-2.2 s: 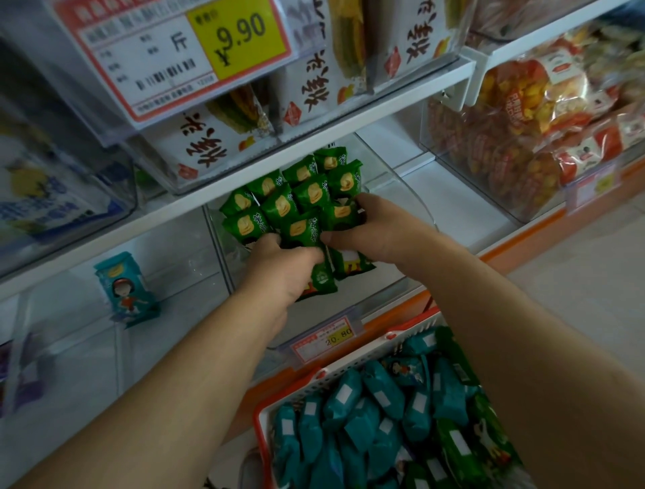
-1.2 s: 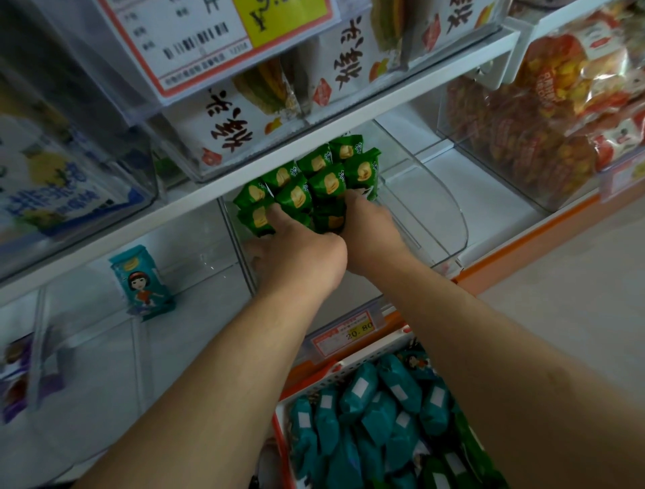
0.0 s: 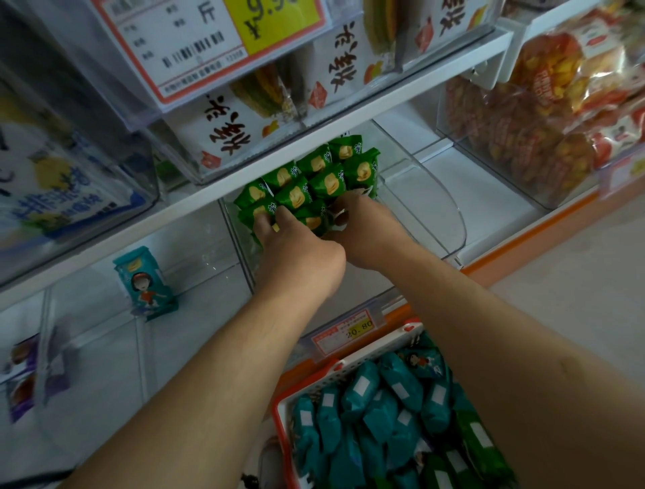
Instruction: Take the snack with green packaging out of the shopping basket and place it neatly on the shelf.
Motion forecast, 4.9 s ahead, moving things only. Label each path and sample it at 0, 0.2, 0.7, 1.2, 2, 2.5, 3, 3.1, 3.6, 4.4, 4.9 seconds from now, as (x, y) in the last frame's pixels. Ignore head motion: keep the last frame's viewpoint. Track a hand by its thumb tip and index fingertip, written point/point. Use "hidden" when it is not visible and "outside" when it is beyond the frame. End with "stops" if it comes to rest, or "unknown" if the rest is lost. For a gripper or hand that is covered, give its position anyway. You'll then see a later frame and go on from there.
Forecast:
green snack packet: (258, 232) (259, 232) (280, 249) stops
green snack packet: hidden hidden outside (485, 457) (470, 476) (350, 230) (340, 226) (343, 231) (347, 215) (343, 209) (343, 209)
green snack packet: hidden hidden outside (509, 416) (567, 424) (416, 210) (371, 197) (366, 200) (378, 197) stops
left hand: (318, 245)/(281, 205) (322, 247)/(287, 200) (390, 327)/(397, 322) (475, 467)/(475, 479) (527, 459)/(503, 438) (390, 223)/(350, 207) (358, 226)/(332, 214) (360, 226)/(341, 217) (362, 230)/(361, 221) (383, 223)/(396, 235) outside
right hand: (330, 231)/(334, 212) (344, 230)/(342, 206) (443, 309)/(422, 314) (495, 449)/(507, 405) (555, 438)/(516, 394) (389, 206)/(404, 188) (370, 216)/(384, 152) (376, 219)/(379, 167) (381, 232)/(386, 197) (429, 242)/(403, 253) (503, 469)/(492, 431)

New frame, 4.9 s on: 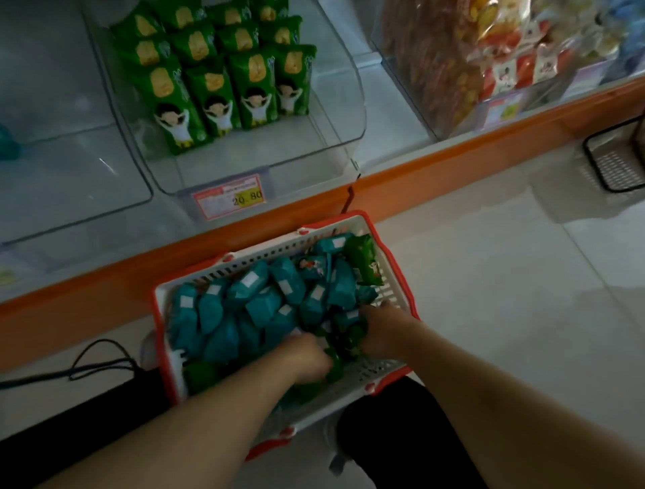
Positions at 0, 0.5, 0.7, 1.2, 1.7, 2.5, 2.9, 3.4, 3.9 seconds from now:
green snack packet: hidden hidden hidden (295, 336) (237, 114) (197, 67) (192, 55) (164, 33) (142, 46)
green snack packet: (331, 361) (329, 344) (328, 342) (332, 293) outside (220, 60) outside outside (196, 21)
green snack packet: (350, 338) (350, 337) (352, 337) (375, 317) (417, 112) (263, 97) (246, 73) (243, 70) (192, 45)
green snack packet: hidden hidden hidden (412, 313) (392, 82) (294, 72) (292, 48) (289, 58) (263, 123)
left hand: (328, 362)/(317, 361) (341, 356)/(315, 342) (328, 358)/(304, 339) (327, 302)/(312, 289) (252, 40)/(226, 23) (260, 104)/(243, 108) (247, 36)/(226, 48) (246, 61)/outside (224, 108)/(199, 45)
right hand: (353, 339)/(353, 317) (354, 354)/(357, 338) (356, 350)/(363, 342) (385, 319)/(390, 308) (397, 91)/(389, 89) (269, 77)/(284, 79) (276, 66)/(277, 49) (289, 38)/(301, 40) (227, 59)/(265, 51)

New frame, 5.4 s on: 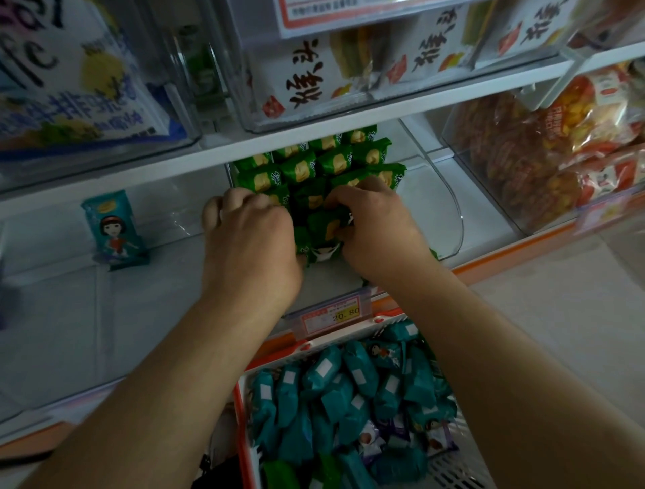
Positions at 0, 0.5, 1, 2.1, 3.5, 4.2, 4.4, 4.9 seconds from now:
green snack packet: (296, 242) (295, 245) (280, 249) stops
green snack packet: (370, 258) (370, 258) (370, 258) (375, 261) (366, 207) (378, 218) (374, 221) (371, 222)
green snack packet: hidden hidden hidden (402, 212) (388, 229) (387, 211) (388, 203) (391, 202)
left hand: (297, 251)/(281, 221) (281, 249)/(284, 204) (353, 251)/(365, 247) (370, 213)/(385, 226) (374, 217)/(350, 176) (374, 236)/(370, 203) stops
right hand: (343, 226)/(328, 196) (389, 225)/(374, 202) (360, 260)/(375, 224) (432, 196)/(408, 205) (393, 236)/(393, 192) (379, 228)/(378, 180) (375, 232)/(387, 169) (389, 220)/(397, 185)

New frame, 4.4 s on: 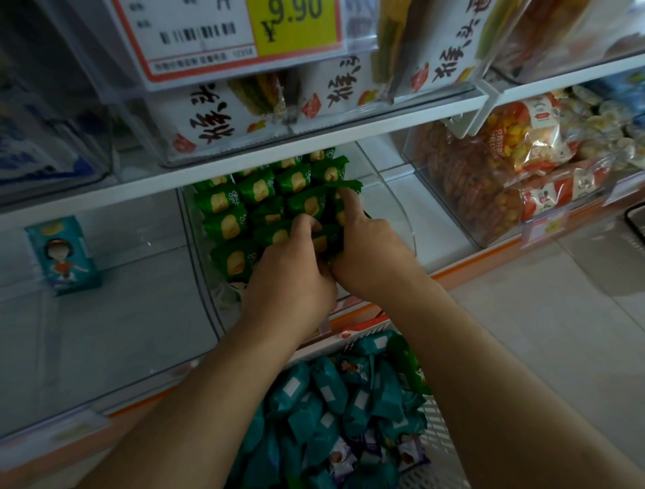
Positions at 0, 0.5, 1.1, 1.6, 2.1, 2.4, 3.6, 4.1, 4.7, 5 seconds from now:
green snack packet: (343, 222) (346, 220) (346, 225) (352, 226) (360, 271) (360, 271) (355, 225) stops
green snack packet: (408, 365) (408, 365) (408, 365) (408, 365) (408, 365) (408, 365) (408, 365) (408, 365) (403, 350) (395, 348)
left hand: (325, 259)/(320, 220) (326, 260)/(322, 221) (336, 276)/(324, 213) (350, 282)/(321, 203) (341, 298)/(356, 282) (341, 283)/(357, 276) (351, 205)/(344, 204) (359, 200)/(344, 191) (329, 436)/(324, 443) outside
right hand: (331, 250)/(341, 188) (345, 238)/(352, 204) (355, 256)/(343, 197) (355, 270)/(338, 193) (420, 320)/(403, 323) (409, 335)/(387, 342) (408, 340)/(401, 341) (418, 345)/(404, 346) (406, 392)/(423, 365) (399, 374)/(413, 357)

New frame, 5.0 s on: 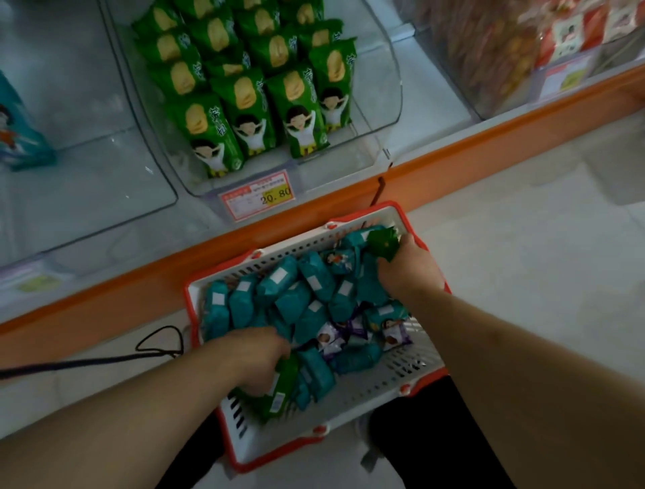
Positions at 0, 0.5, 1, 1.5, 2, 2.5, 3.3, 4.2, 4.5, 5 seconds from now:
green snack packet: (384, 243) (378, 250) (390, 251) (401, 258) (450, 194) (412, 101) (369, 42) (371, 29) (335, 76) (330, 108)
green snack packet: (279, 387) (282, 377) (278, 391) (294, 393) (294, 159) (293, 77) (247, 71) (211, 57) (211, 78) (222, 97)
green snack packet: (238, 368) (238, 365) (242, 388) (248, 425) (168, 132) outside (188, 20) outside outside (200, 13)
left hand: (261, 381)/(282, 365) (284, 421)/(278, 351) (271, 393)/(266, 373) (304, 375)/(290, 343) (282, 151)/(248, 91) (304, 43)/(290, 70) (277, 116)/(255, 34) (227, 124)/(250, 31) (225, 141)/(257, 61) (234, 153)/(268, 77)
right hand: (384, 260)/(400, 245) (372, 263)/(397, 242) (376, 260)/(395, 257) (385, 245)/(396, 260) (476, 145)/(394, 174) (431, 25)/(357, 33) outside/(340, 0) (350, 39)/outside (325, 90)/outside (345, 81)/(335, 82)

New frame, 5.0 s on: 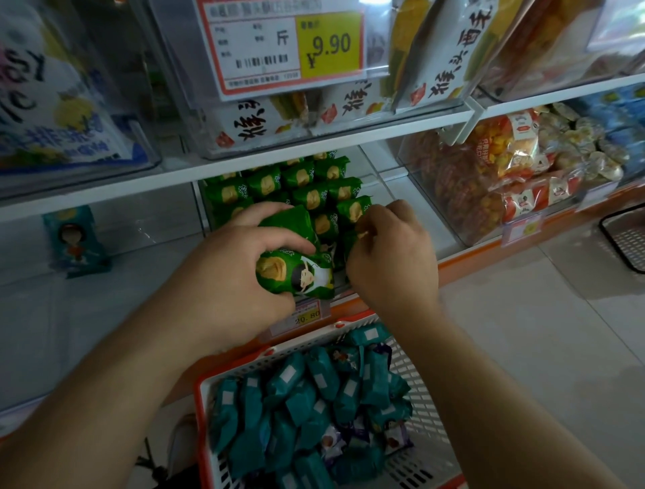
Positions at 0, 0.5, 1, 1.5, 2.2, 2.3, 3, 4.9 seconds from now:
green snack packet: (351, 245) hidden hidden hidden hidden hidden hidden (367, 236)
green snack packet: (295, 274) (326, 270) (366, 222) (362, 225) (321, 252) (322, 254) (330, 257) (333, 247)
green snack packet: (289, 226) (265, 210) (270, 238) (291, 258) (290, 263) (292, 265) (302, 263) (291, 248)
left hand: (291, 301)/(323, 253) (302, 222)/(267, 230) (285, 232)/(288, 207) (304, 265)/(293, 227) (306, 269)/(293, 232) (306, 271)/(292, 230) (309, 253)/(304, 219) outside
right hand: (370, 242)/(361, 238) (337, 269)/(329, 247) (376, 230)/(361, 225) (356, 236)/(352, 221) (336, 264)/(326, 218) (343, 270)/(325, 218) (343, 265)/(336, 240) (316, 478)/(299, 474)

